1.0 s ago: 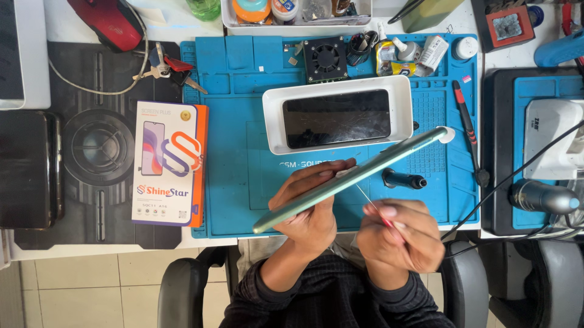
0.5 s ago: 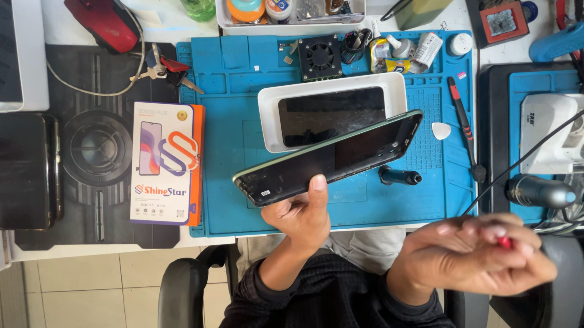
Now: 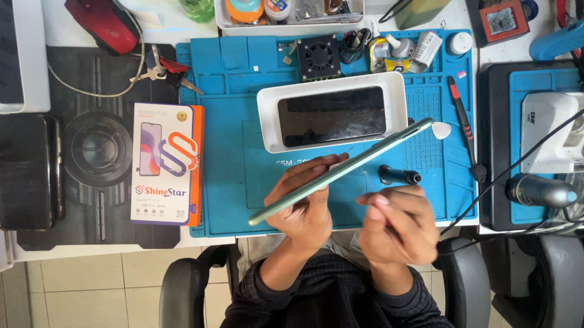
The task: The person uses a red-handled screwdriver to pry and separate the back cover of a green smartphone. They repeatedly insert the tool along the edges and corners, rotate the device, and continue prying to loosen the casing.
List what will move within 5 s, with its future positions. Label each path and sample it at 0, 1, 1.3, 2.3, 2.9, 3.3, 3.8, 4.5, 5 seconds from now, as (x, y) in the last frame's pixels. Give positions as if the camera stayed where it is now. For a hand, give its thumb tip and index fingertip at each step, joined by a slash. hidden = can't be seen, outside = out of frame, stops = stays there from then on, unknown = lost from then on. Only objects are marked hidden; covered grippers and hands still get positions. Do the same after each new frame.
green smartphone: (341, 171) (337, 182) (327, 172) (314, 163) (314, 162) (316, 163) (335, 183) stops
red-handled screwdriver: (381, 201) (378, 210) (458, 198) hidden hidden (447, 198) (361, 188) hidden hidden
left hand: (325, 178)/(321, 168) (318, 174)/(314, 166) (316, 170)/(312, 163) (307, 175)/(305, 159) (307, 177)/(306, 161) (308, 177)/(305, 160) (320, 177)/(314, 171) stops
right hand: (371, 203)/(379, 196) (374, 214)/(380, 201) (484, 201)/(491, 187) (468, 88)/(465, 75) (465, 104)/(460, 91) (425, 186)/(426, 172) (358, 188)/(362, 181) (349, 189)/(357, 183) (349, 189)/(357, 183)

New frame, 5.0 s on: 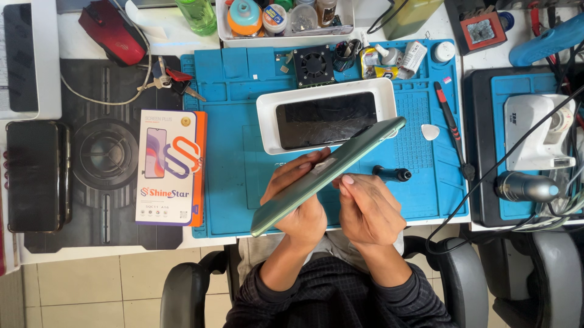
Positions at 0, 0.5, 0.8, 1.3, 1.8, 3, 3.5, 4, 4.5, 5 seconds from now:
green smartphone: (328, 174) (329, 175) (329, 174) (328, 175) (327, 174) (349, 192) (356, 205) (346, 196) (343, 191) (343, 190)
left hand: (314, 169)/(309, 165) (316, 169)/(310, 164) (314, 169)/(309, 164) (315, 169)/(309, 164) (315, 169)/(309, 164) (332, 220)/(317, 200) (336, 230)/(310, 196) (333, 220)/(314, 195) (329, 215)/(307, 189) (330, 211)/(312, 190)
right hand: (341, 180)/(348, 173) (342, 180)/(349, 173) (342, 179)/(349, 174) (342, 178)/(350, 173) (342, 180)/(350, 173) (535, 282)/(539, 258) (430, 179)/(430, 167) (435, 192)/(427, 178) (430, 191)/(423, 180) (429, 189)/(422, 180)

